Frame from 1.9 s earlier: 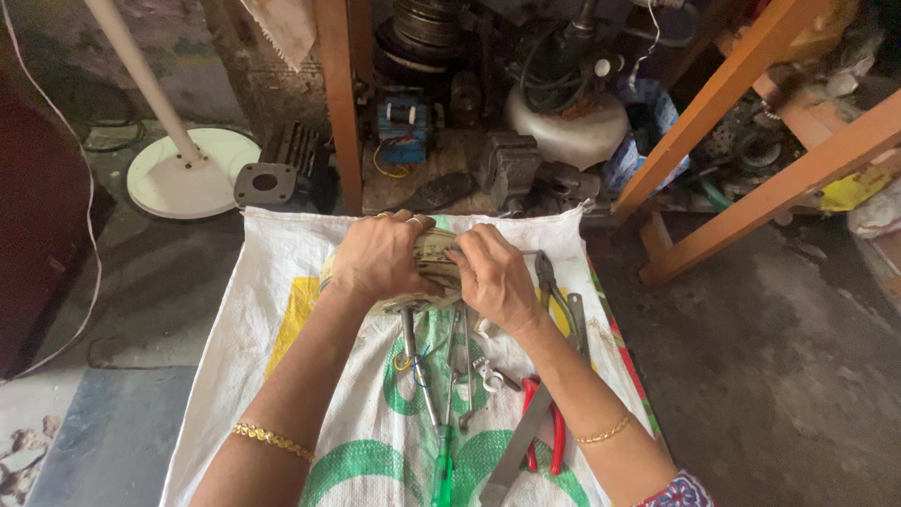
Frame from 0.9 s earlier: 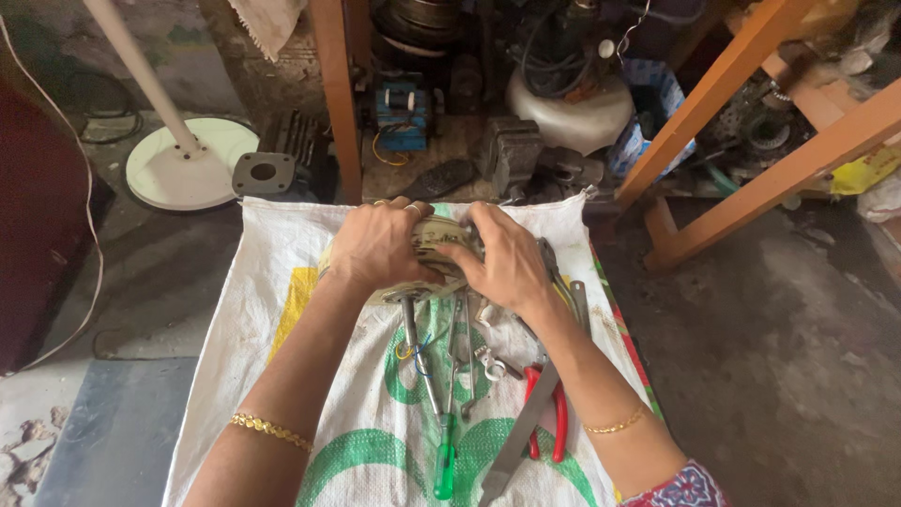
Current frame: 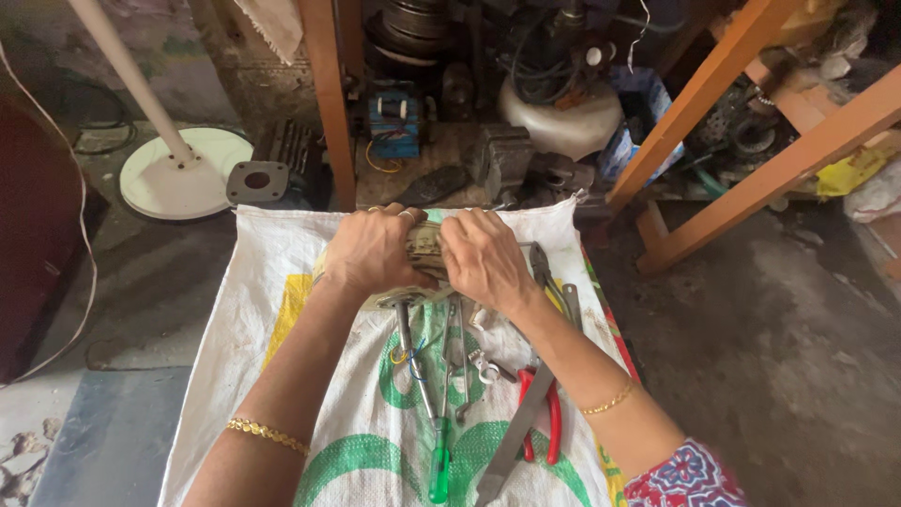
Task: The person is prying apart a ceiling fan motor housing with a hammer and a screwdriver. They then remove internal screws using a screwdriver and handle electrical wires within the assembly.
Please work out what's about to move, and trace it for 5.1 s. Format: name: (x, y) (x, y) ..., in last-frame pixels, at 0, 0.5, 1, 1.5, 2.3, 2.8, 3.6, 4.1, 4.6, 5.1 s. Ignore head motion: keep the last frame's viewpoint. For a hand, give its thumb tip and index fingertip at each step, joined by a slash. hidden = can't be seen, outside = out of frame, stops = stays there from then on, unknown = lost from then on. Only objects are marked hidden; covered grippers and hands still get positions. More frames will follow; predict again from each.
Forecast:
left hand: (433, 291)/(417, 216) (433, 292)/(415, 217) (433, 293)/(415, 219) (432, 292)/(415, 217) (430, 293)/(413, 218) (429, 290)/(415, 220) (431, 290)/(413, 216) (429, 293)/(411, 216) (429, 290)/(413, 217) (420, 304)/(410, 216)
right hand: (442, 241)/(451, 235) (431, 243)/(450, 239) (433, 241)/(446, 237) (436, 244)/(449, 241) (442, 243)/(451, 238) (440, 242)/(449, 238) (439, 243)/(448, 236) (431, 244)/(447, 242) (428, 243)/(450, 242) (459, 222)/(465, 221)

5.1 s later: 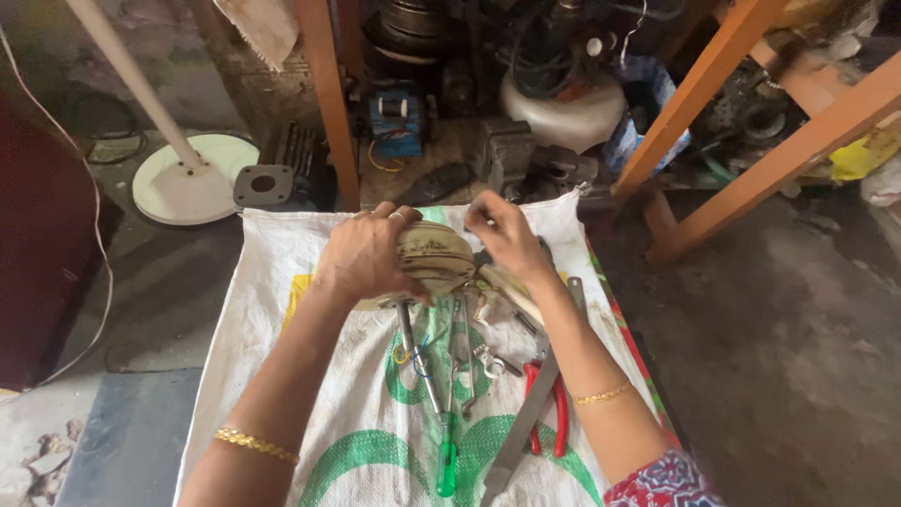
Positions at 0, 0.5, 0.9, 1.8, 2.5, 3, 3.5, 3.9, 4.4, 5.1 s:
cream ceiling fan motor housing: (408, 262) (407, 264) (415, 256) (408, 285) (411, 273) (411, 268) (418, 262) (418, 262) (425, 260) (428, 259)
left hand: (422, 304)/(410, 216) (388, 295)/(396, 218) (398, 297)/(375, 227) (402, 318)/(403, 240) (404, 320)/(378, 217) (405, 287)/(377, 211) (416, 281)/(394, 204) (417, 281)/(398, 205) (433, 288)/(417, 216) (433, 284)/(415, 215)
right hand: (460, 220)/(466, 218) (441, 307)/(435, 240) (468, 261)/(436, 206) (431, 332)/(442, 242) (445, 298)/(432, 220) (500, 297)/(509, 288) (466, 372)/(478, 356) (496, 359)/(495, 344) (498, 363)/(496, 353) (440, 230)/(441, 217)

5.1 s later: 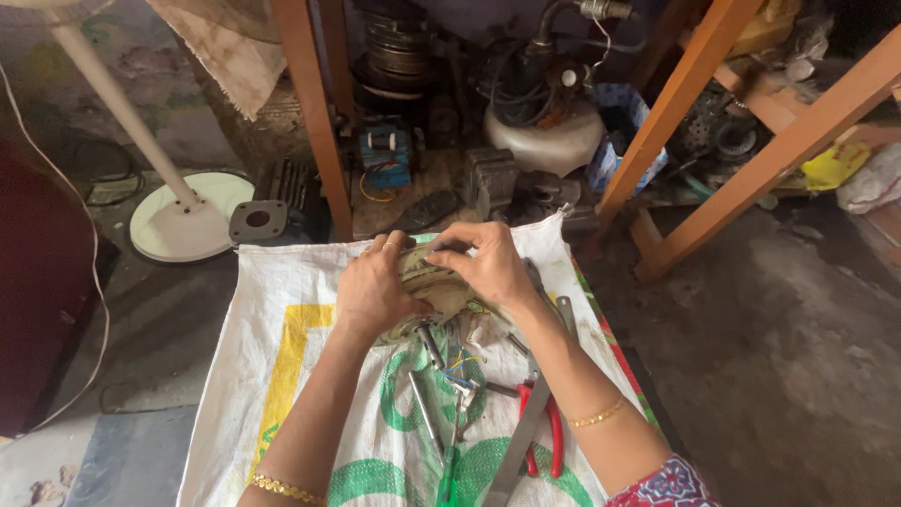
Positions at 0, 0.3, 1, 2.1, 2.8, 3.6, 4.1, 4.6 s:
right hand: (431, 258)/(432, 246) (433, 260)/(429, 250) (430, 264)/(426, 260) (440, 268)/(432, 262) (404, 267)/(428, 265) (429, 265)/(432, 258) (423, 265)/(434, 255) (421, 263)/(431, 253)

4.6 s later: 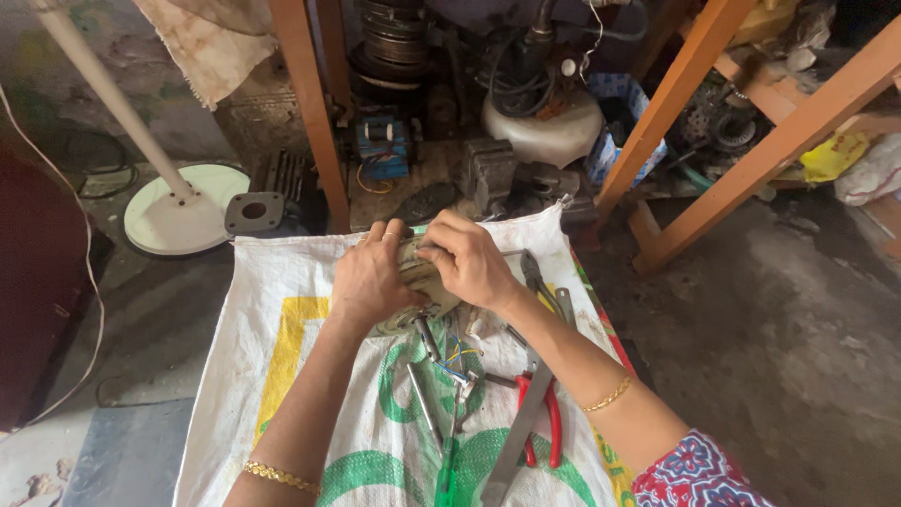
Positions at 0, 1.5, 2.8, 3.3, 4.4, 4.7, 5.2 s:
green-handled screwdriver: (448, 469) (448, 469) (442, 500) (512, 172) (459, 169) stops
left hand: (421, 303)/(400, 231) (421, 303)/(395, 224) (436, 295)/(393, 231) (440, 275)/(425, 218) (436, 273)/(421, 226) stops
right hand: (419, 252)/(429, 242) (420, 256)/(434, 214) (448, 495)/(439, 492) (497, 174)/(525, 103) (452, 171)/(463, 113) stops

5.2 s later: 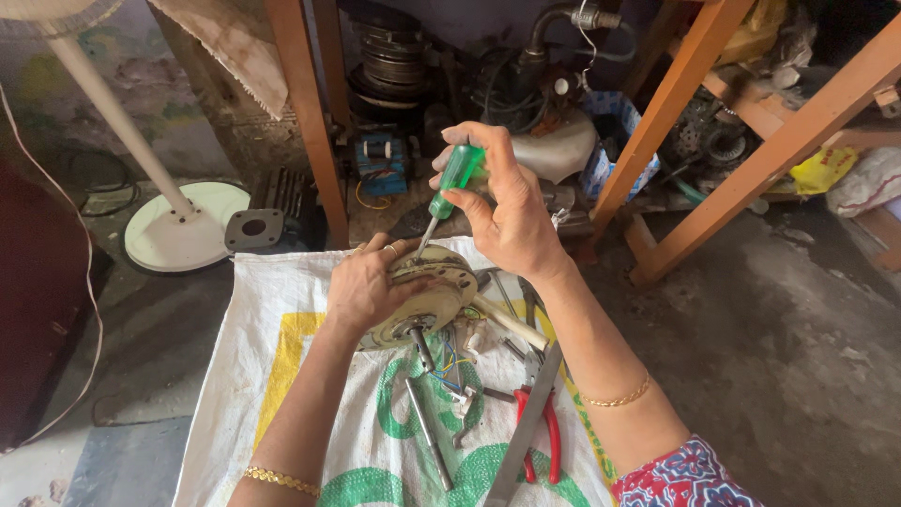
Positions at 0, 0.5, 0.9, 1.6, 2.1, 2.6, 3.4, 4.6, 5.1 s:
green-handled screwdriver: (450, 186) (427, 188) (446, 190) (435, 186) (439, 186) (433, 178) (427, 181) (435, 185) (439, 179)
right hand: (442, 186)/(453, 134) (390, 169)/(421, 131) (407, 168)/(456, 136) (392, 160)/(427, 127) (400, 168)/(446, 130) (393, 157)/(428, 94) (399, 155)/(439, 129) (385, 146)/(421, 128) (406, 139)/(452, 123)

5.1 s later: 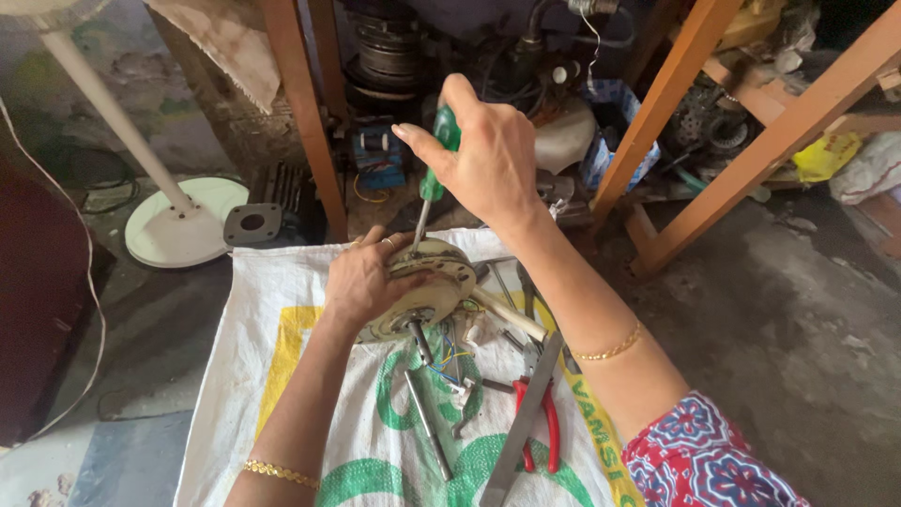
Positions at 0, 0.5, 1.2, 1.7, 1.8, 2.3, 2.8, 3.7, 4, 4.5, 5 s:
cream ceiling fan motor housing: (412, 289) (415, 290) (412, 290) (413, 291) (415, 290) (414, 291) (414, 291) (414, 289) (412, 290) (400, 290) (371, 297)
green-handled screwdriver: (436, 170) (434, 176) (439, 191) (424, 174) (421, 174) (431, 175) (425, 179) (437, 168) (435, 169) (553, 136) (445, 276)
left hand: (431, 280)/(413, 234) (432, 281)/(414, 234) (431, 279)/(415, 234) (429, 282)/(414, 239) (430, 281)/(413, 240) (433, 281)/(415, 236) (430, 280)/(412, 236) (431, 282)/(400, 233) (433, 284)/(398, 238) (400, 290)/(380, 241) (349, 340)/(322, 265)
right hand: (402, 130)/(448, 113) (393, 131)/(434, 111) (398, 137)/(456, 127) (386, 146)/(428, 118) (379, 133)/(421, 103) (397, 121)/(440, 111) (382, 145)/(414, 115) (401, 148)/(435, 111) (397, 137)/(451, 125) (547, 138)/(562, 120) (432, 319)/(423, 281)

